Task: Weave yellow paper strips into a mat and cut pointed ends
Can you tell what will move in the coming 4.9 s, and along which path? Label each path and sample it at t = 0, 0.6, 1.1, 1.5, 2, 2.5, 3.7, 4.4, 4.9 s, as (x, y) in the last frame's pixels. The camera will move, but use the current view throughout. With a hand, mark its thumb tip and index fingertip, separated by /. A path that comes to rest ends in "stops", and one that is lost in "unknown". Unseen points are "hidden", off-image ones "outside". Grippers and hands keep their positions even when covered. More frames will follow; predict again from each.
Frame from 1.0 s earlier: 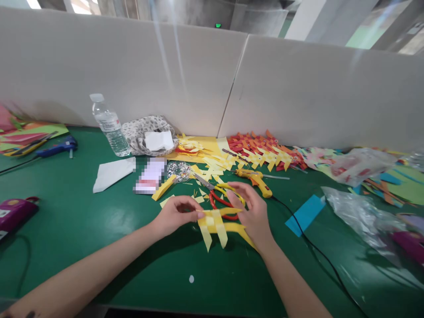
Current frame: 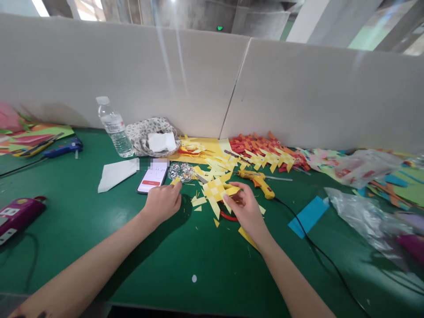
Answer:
woven yellow paper mat: (214, 190) (214, 194) (215, 194) (215, 193) (215, 194) (209, 204) stops
folded yellow paper strip: (174, 183) (171, 200) stops
small clear bag of googly eyes: (181, 171) (186, 172) (187, 173) (186, 172) (186, 173) (186, 179) (183, 180) stops
left hand: (175, 191)/(176, 188) (178, 173)/(180, 176) (181, 175)/(181, 179) (181, 173)/(180, 176) (180, 174)/(180, 178) (177, 182)/(179, 185) (179, 165)/(186, 168) (176, 167)/(185, 172) (176, 167)/(185, 171)
right hand: (225, 194)/(230, 185) (227, 193)/(230, 185) (227, 193)/(230, 185) (226, 193)/(230, 185) (227, 192)/(231, 184) (220, 200)/(221, 195) stops

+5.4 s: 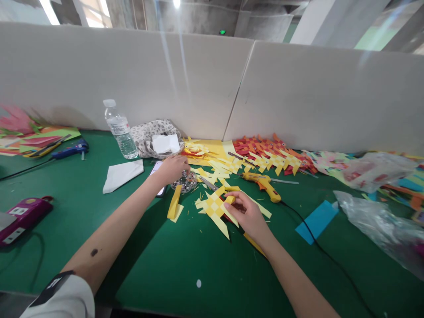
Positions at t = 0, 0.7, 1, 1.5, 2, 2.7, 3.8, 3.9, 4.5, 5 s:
left hand: (178, 169)/(187, 176) (178, 169)/(187, 175) (179, 170)/(187, 177) (176, 168)/(187, 172) (178, 170)/(188, 174) (181, 170)/(193, 178) (173, 167)/(175, 169) (175, 169)/(175, 171) (175, 172)/(176, 174) (178, 173)/(179, 174)

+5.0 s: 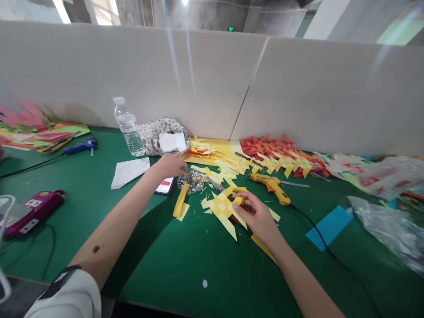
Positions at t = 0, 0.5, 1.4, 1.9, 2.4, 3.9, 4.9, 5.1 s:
left hand: (184, 172)/(185, 173) (179, 179)/(180, 180) (187, 173)/(187, 175) (213, 200)/(209, 201) (221, 212)/(222, 212) (218, 211)/(216, 212) stops
right hand: (233, 203)/(234, 199) (232, 204)/(234, 199) (232, 206)/(233, 200) (231, 208)/(231, 201) (224, 212)/(220, 211) (224, 214)/(225, 217) stops

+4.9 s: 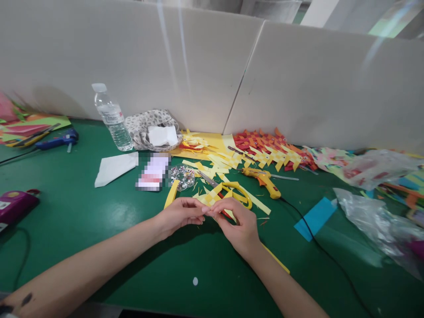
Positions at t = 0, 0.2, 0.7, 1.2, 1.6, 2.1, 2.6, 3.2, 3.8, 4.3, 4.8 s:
right hand: (214, 211)/(214, 213) (215, 211)/(215, 214) (216, 211)/(215, 215) (216, 212)/(214, 216) (212, 214)/(214, 215) (213, 214)/(215, 216) (214, 214)/(217, 216) (216, 214)/(215, 218) (218, 212)/(217, 222) stops

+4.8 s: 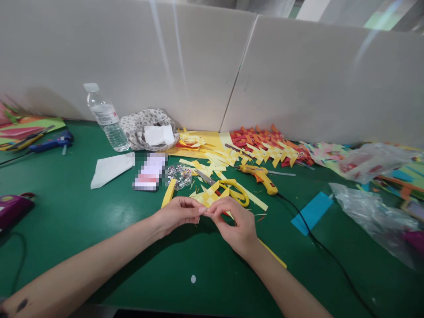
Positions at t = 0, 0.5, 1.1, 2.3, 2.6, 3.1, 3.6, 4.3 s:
right hand: (214, 210)/(215, 218) (211, 211)/(216, 213) (212, 206)/(210, 209) (214, 208)/(211, 214) stops

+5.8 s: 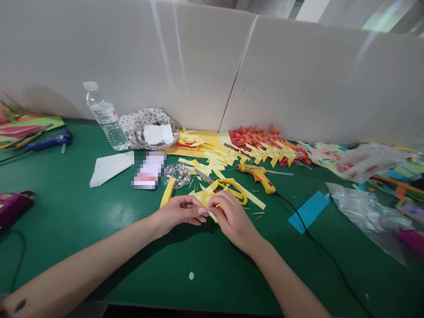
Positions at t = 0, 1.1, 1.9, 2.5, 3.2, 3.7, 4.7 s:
tiny googly eye: (207, 210) (205, 212) (203, 210) (203, 210) (203, 207) (198, 198) (203, 204)
left hand: (206, 210)/(203, 210) (201, 215)/(202, 216) (198, 213)/(197, 221) (197, 212)/(196, 219) (197, 209)/(195, 217) (197, 200)/(193, 198) (199, 209)/(199, 200)
right hand: (211, 205)/(209, 211) (210, 210)/(219, 205) (207, 211)/(217, 210) (208, 210)/(219, 210) (211, 206)/(223, 207) (226, 189)/(237, 192) (205, 206)/(220, 203)

